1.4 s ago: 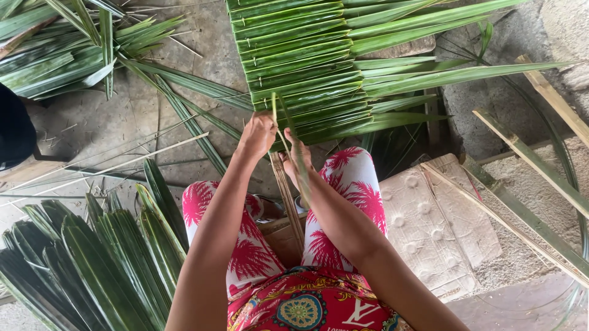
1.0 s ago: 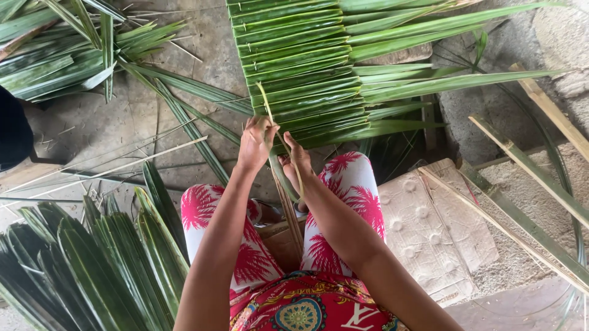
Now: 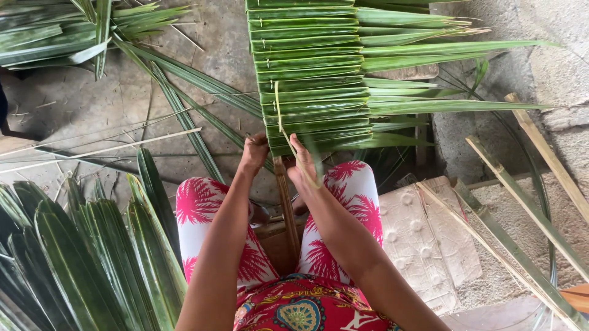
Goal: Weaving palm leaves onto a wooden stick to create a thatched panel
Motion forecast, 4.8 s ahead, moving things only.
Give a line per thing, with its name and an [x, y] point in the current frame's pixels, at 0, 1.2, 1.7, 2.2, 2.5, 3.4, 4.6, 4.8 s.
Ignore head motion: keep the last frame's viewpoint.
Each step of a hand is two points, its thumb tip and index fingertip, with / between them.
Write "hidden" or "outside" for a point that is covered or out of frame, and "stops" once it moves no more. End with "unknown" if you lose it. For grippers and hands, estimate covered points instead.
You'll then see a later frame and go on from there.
thin stitching strip: [280, 120] [289, 117] [299, 120] [301, 119] [302, 117] [298, 116] [272, 82] [261, 72]
left hand: [282, 142]/[284, 135] [282, 149]/[284, 148] [278, 151]/[279, 150] [278, 153]/[280, 154] [283, 153]/[283, 154] [281, 140]/[280, 136] [186, 7]/outside outside

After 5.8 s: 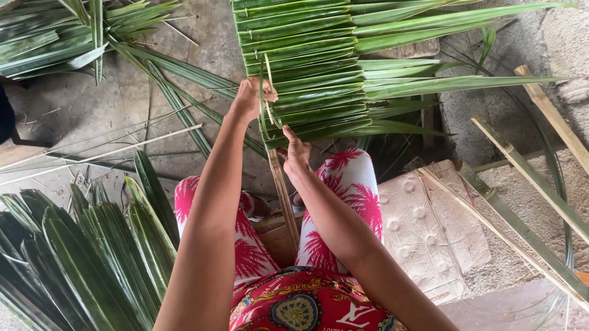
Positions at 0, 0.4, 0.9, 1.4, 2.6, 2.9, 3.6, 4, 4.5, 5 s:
thatched palm panel on a wooden stick: [306, 63] [303, 60] [296, 48] [282, 15] [279, 15] [285, 27] [300, 45] [301, 50] [300, 51] [297, 54]
thin stitching strip: [264, 83] [261, 85] [260, 98] [241, 112] [243, 113] [244, 118] [286, 113] [264, 70] [263, 91] [277, 83]
left hand: [275, 95]/[277, 94] [269, 94]/[271, 98] [270, 141]/[273, 135] [270, 141]/[269, 138] [274, 140]/[272, 137] [275, 151]/[272, 151] [293, 186]/[288, 163] [274, 140]/[286, 136] [278, 175]/[288, 179] [287, 182]/[295, 187]
right hand: [281, 124]/[293, 137] [280, 122]/[291, 135] [279, 122]/[286, 134] [280, 120]/[286, 131] [278, 119]/[281, 129] [277, 119]/[285, 131] [291, 123]/[285, 130] [279, 127]/[282, 125] [278, 118]/[289, 122] [275, 113]/[287, 125]

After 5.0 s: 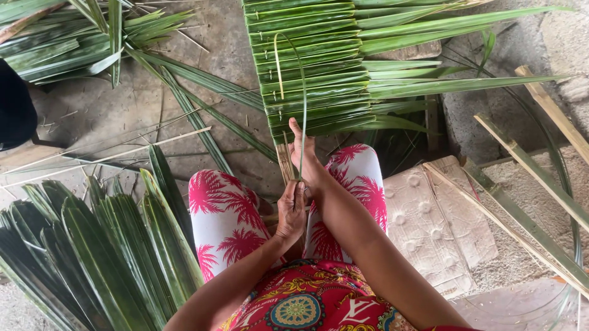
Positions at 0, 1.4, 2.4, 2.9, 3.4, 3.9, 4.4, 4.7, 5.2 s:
thatched palm panel on a wooden stick: [311, 63] [303, 44] [302, 36] stops
thin stitching strip: [303, 83] [202, 99] stops
long green palm leaf: hidden [148, 293] [148, 293] [148, 293] [148, 293] [151, 328] outside outside outside
left hand: [301, 184]/[309, 190] [291, 176]/[295, 171] [213, 217]/[207, 204] [173, 270]/[159, 272] [178, 269]/[161, 276] [143, 274]/[137, 269] [163, 274]/[159, 264] [139, 288]/[137, 277] [125, 291]/[126, 282]
right hand: [288, 118]/[299, 131] [283, 144]/[281, 149] [319, 141]/[323, 144] [312, 141]/[319, 139] [311, 138]/[314, 135] [304, 146]/[303, 150] [179, 262]/[181, 257] [174, 263]/[178, 265] [187, 253]/[186, 257]

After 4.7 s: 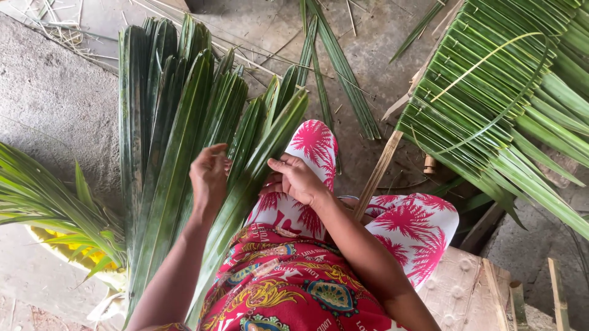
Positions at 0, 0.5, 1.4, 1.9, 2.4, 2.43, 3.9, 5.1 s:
long green palm leaf: [241, 198] [243, 201] [251, 195] [252, 196] [321, 172] [346, 168] [348, 135] [349, 135]
long green palm leaf: [179, 161] [179, 161] [179, 161] [204, 145] hidden hidden [448, 147] [439, 146]
left hand: [222, 155]/[225, 146] [210, 148]/[212, 143] [210, 134]/[202, 133] [217, 153]/[198, 153] [283, 25]/[273, 6] [299, 22]/[290, 2] [393, 143]/[402, 135] [396, 148]/[408, 143]
right hand: [267, 160]/[268, 164] [275, 162]/[271, 164] [277, 161]/[274, 163] [279, 160]/[276, 163] [405, 145]/[405, 131] [436, 147]/[440, 142] [415, 161]/[416, 158] [416, 159]/[413, 163]

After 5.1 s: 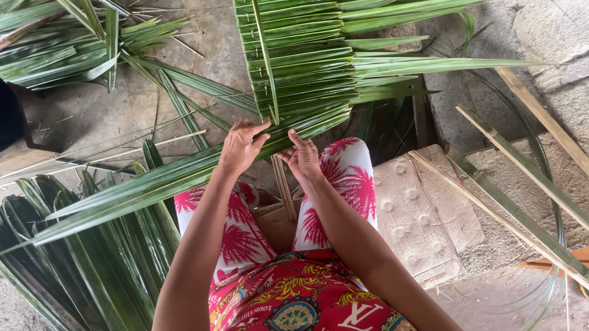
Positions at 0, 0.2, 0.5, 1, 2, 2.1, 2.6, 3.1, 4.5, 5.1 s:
long green palm leaf: [202, 171] [203, 157] [211, 144] [214, 155] [217, 155] [215, 155] [213, 154] [213, 156] [324, 135] [350, 125]
long green palm leaf: [193, 165] [198, 150] [206, 137] [210, 147] [213, 148] [212, 148] [210, 147] [210, 148] [322, 128] [347, 119]
left hand: [267, 137]/[271, 126] [270, 129]/[271, 116] [266, 146]/[262, 128] [269, 149]/[265, 127] [271, 149]/[269, 130] [271, 150]/[270, 131] [272, 150]/[268, 131] [253, 140]/[250, 134] [277, 129]/[272, 132] [273, 128]/[268, 130]
right hand: [291, 130]/[294, 134] [301, 124]/[307, 128] [308, 121]/[314, 127] [308, 122]/[317, 126] [286, 127]/[295, 136] [284, 125]/[292, 135] [284, 126]/[289, 139] [284, 125]/[289, 138] [281, 125]/[284, 138] [303, 118]/[305, 130]

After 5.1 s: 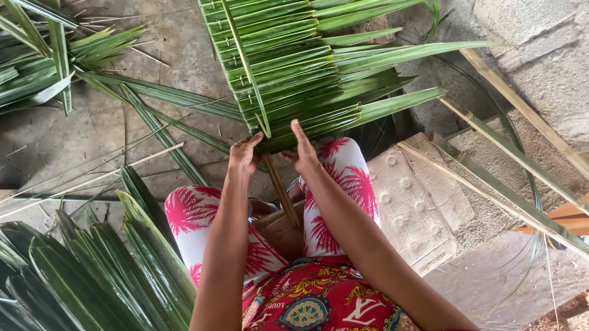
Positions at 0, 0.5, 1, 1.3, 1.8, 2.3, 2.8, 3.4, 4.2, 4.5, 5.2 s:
left hand: [263, 133]/[257, 136] [264, 133]/[260, 136] [264, 133]/[260, 135] [266, 133]/[265, 136] [265, 131]/[269, 137] [257, 141]/[253, 132] [267, 157]/[255, 135] [261, 153]/[254, 139] [257, 138]/[259, 141] [256, 132]/[258, 139] [261, 129]/[264, 131]
right hand: [295, 120]/[295, 131] [306, 113]/[306, 127] [307, 112]/[309, 127] [315, 125]/[316, 136] [315, 121]/[322, 136] [315, 115]/[324, 130] [312, 112]/[315, 127] [310, 117]/[313, 126] [311, 118]/[312, 130] [309, 118]/[311, 129] [311, 116]/[303, 131]

